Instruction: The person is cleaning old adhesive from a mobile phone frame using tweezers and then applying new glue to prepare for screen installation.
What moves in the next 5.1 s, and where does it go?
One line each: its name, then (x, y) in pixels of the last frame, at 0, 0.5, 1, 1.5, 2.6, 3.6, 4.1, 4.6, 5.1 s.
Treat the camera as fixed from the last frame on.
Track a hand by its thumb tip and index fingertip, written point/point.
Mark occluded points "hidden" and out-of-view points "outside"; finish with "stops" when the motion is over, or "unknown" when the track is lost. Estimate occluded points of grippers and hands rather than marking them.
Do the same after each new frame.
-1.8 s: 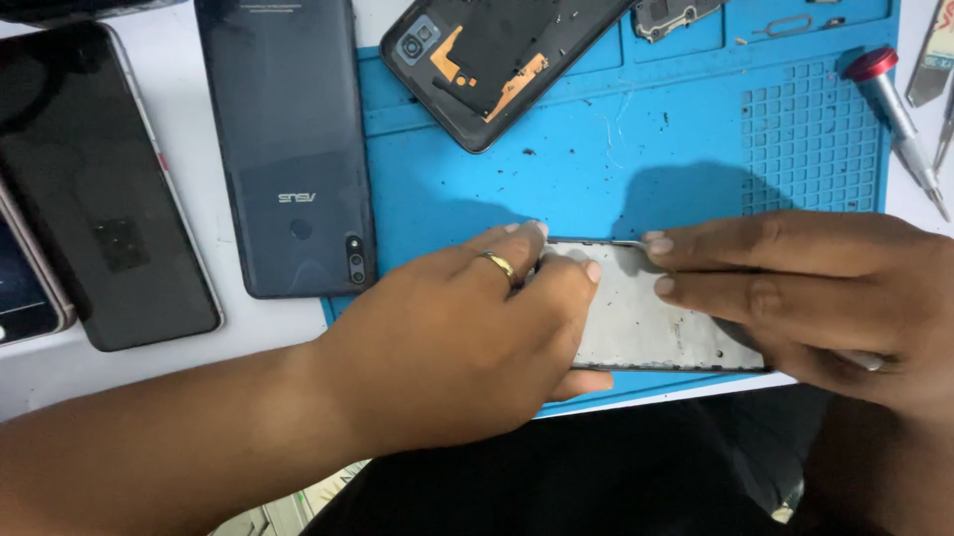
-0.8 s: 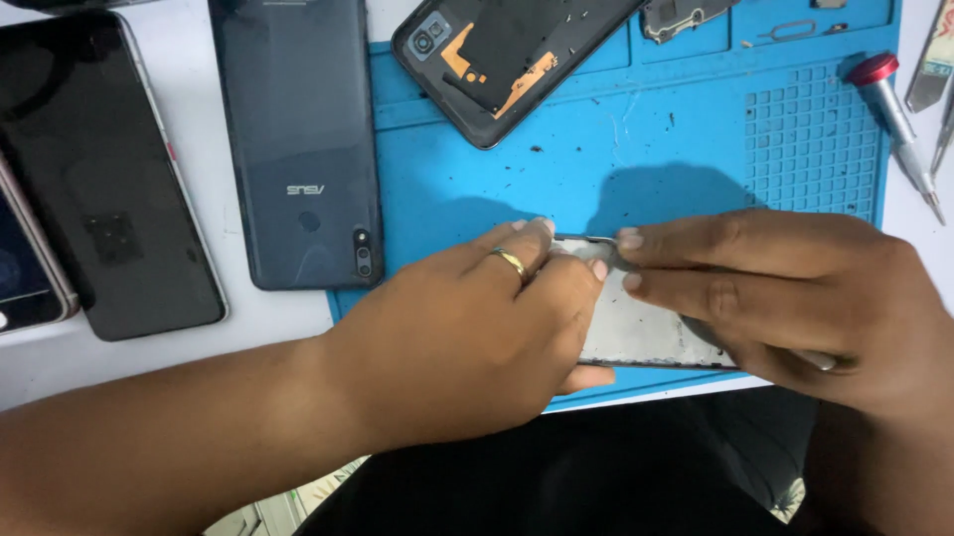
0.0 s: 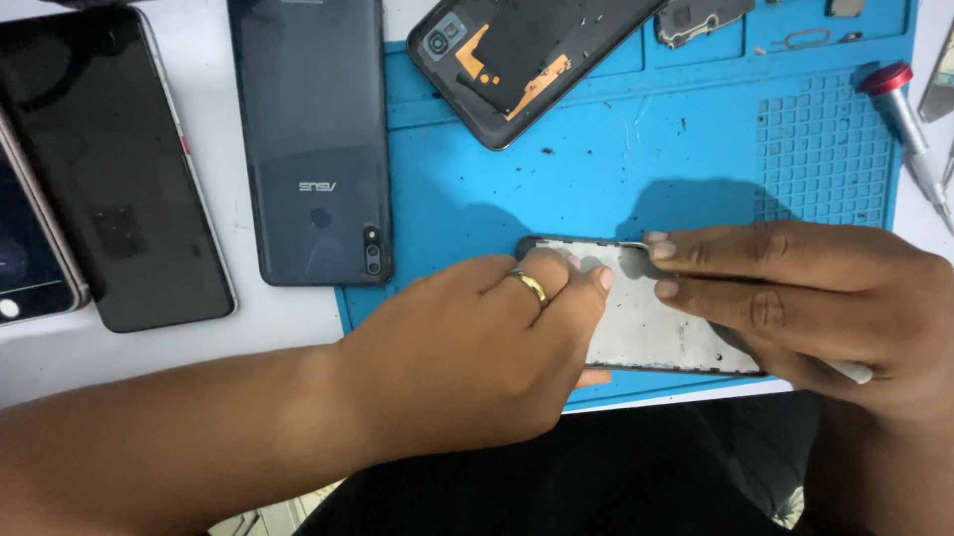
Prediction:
curved metal tweezers: (827, 357) (823, 370) (782, 363) (798, 372) (742, 381) (677, 263) (675, 262) (679, 255) (683, 248)
left hand: (613, 362)/(599, 274) (601, 344)/(597, 277) (605, 368)/(595, 281) (574, 337)/(596, 285) (567, 343)/(587, 290) (570, 340)/(588, 293) (568, 350)/(585, 290) (581, 331)/(590, 294) (588, 321)/(590, 294)
right hand: (713, 316)/(665, 292) (698, 327)/(651, 293) (682, 321)/(633, 287) (678, 326)/(626, 301) (624, 333)/(588, 298) (578, 280)/(581, 265) (573, 262)/(575, 250) (579, 265)/(575, 252) (589, 266)/(573, 258)

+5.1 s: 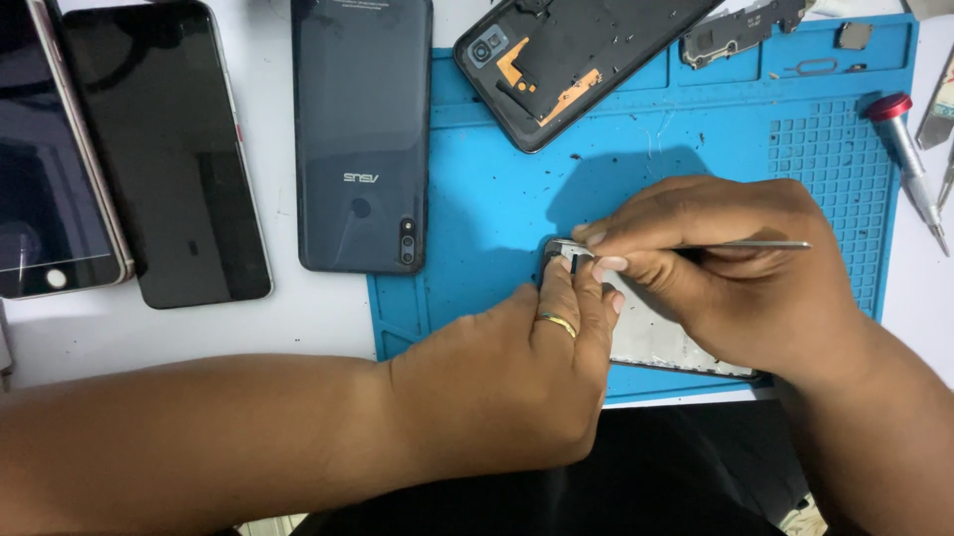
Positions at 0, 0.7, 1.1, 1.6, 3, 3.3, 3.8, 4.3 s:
curved metal tweezers: (701, 246) (625, 208) (739, 237) (656, 258) (757, 233) (646, 236) (667, 230) (733, 146)
right hand: (612, 261)/(597, 253) (571, 250)/(632, 208) (670, 267)/(734, 253) (657, 253)/(694, 269) (681, 272)/(741, 244) (603, 250)/(676, 234) (625, 255)/(713, 242) (681, 168)/(771, 219)

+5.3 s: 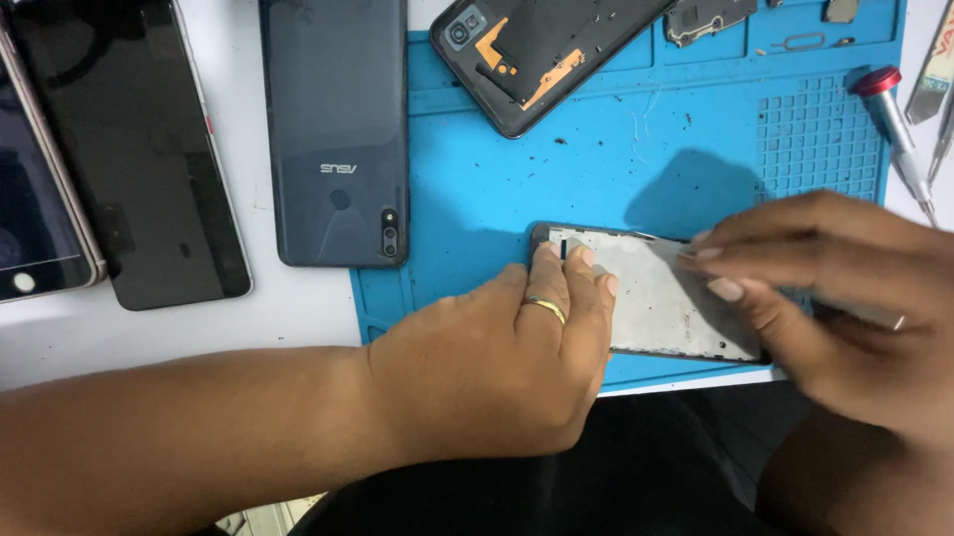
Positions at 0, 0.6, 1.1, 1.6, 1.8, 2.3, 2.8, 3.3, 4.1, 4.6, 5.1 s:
curved metal tweezers: (790, 283) (644, 240) (618, 240) (611, 236) (674, 245) (618, 244) (563, 232) (765, 274) (682, 236) (677, 248) (683, 259)
left hand: (608, 291)/(602, 268) (593, 305)/(613, 276) (592, 310)/(612, 276) (592, 309)/(613, 277) (598, 298)/(612, 271) (579, 313)/(597, 274) (575, 318)/(591, 274) (580, 309)/(605, 283) (579, 308)/(601, 281) (596, 314)/(607, 285) (595, 300)/(588, 271)
right hand: (740, 287)/(702, 261) (712, 341)/(662, 299) (695, 337)/(638, 300) (688, 334)/(631, 289) (762, 368)/(678, 293) (680, 336)/(619, 295) (622, 302)/(584, 281) (698, 274)/(707, 249) (619, 236)/(628, 235) (610, 263)/(609, 254) (618, 274)/(610, 262)

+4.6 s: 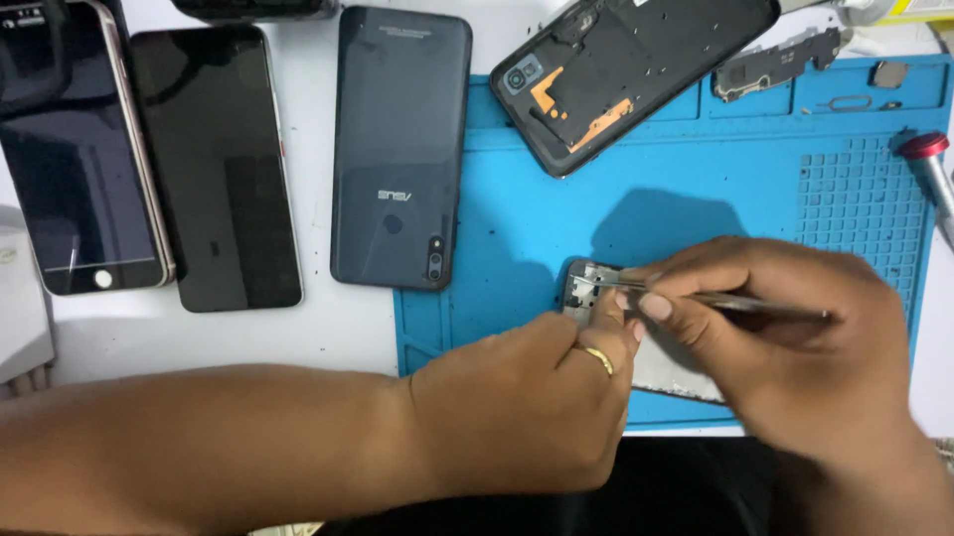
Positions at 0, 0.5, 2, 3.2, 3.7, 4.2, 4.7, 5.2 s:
phone frame with silver plate: (668, 333) (668, 332) (668, 335) (656, 327) (657, 327) (664, 331) (678, 343) (699, 369)
curved metal tweezers: (715, 299) (730, 302) (747, 297) (711, 298) (708, 298) (732, 301) (943, 421) outside
left hand: (630, 355)/(642, 328) (628, 341)/(625, 313) (633, 332)/(623, 307) (624, 335)/(621, 315) (623, 331)/(621, 313) (631, 332)/(624, 312) (650, 380)/(645, 331) (642, 336)/(650, 291)
right hand: (648, 307)/(646, 299) (656, 319)/(648, 306) (673, 281)/(669, 289) (677, 294)/(682, 294) (678, 308)/(686, 298) (673, 299)/(685, 303) (697, 326)/(705, 317) outside

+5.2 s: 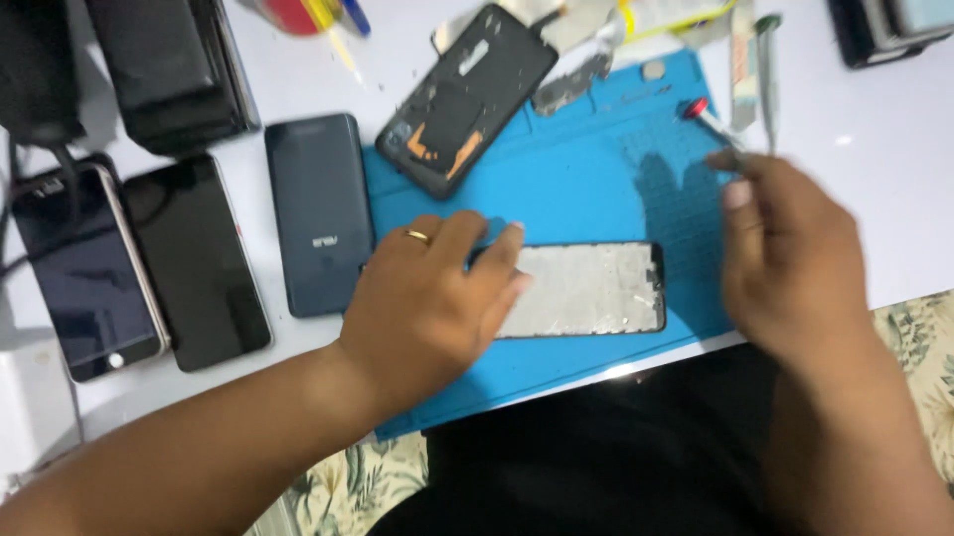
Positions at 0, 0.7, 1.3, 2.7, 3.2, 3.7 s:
phone frame with silver plate: (569, 290) (565, 290) (583, 283) (596, 290) (603, 323) (557, 299)
curved metal tweezers: (727, 161) (687, 176) (711, 169) stops
left hand: (527, 280)/(516, 242) (509, 245)/(474, 260) (546, 354)/(546, 219) (557, 344)/(542, 342) (570, 408)/(629, 329) (535, 313)/(589, 238)
right hand: (739, 185)/(719, 160) (706, 203)/(705, 173) (609, 320)/(643, 249) (671, 330)/(679, 286) (675, 344)/(662, 315) (617, 265)/(623, 183)

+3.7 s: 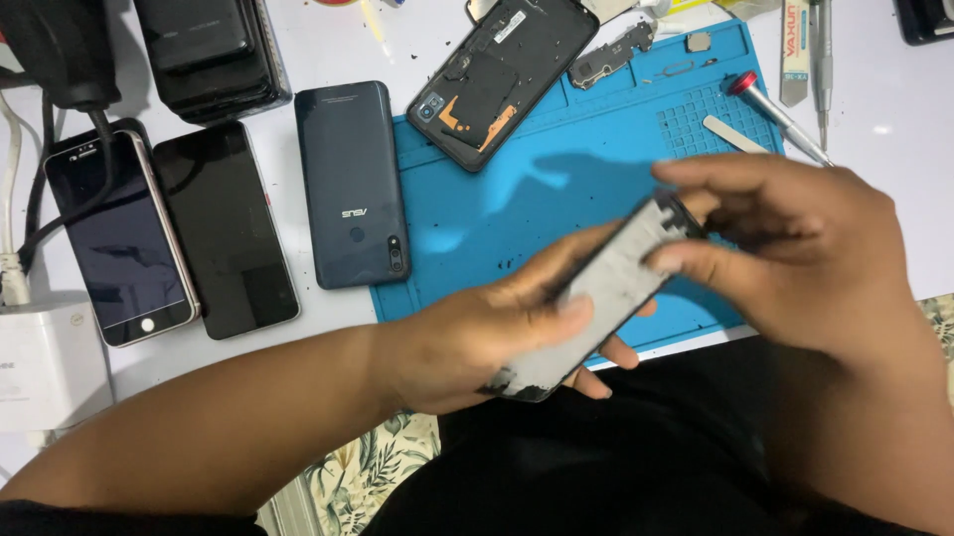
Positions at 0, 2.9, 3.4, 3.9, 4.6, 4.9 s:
phone frame with silver plate: (596, 295) (494, 174) (502, 179) (501, 176) (508, 178) (513, 179)
yellow glue tube: (686, 4) hidden hidden (793, 120) (559, 231) (555, 234)
left hand: (579, 310)/(632, 229) (367, 128)/(512, 101) (379, 124)/(525, 107) (376, 123)/(525, 106) (400, 118)/(526, 103) (405, 120)/(534, 102)

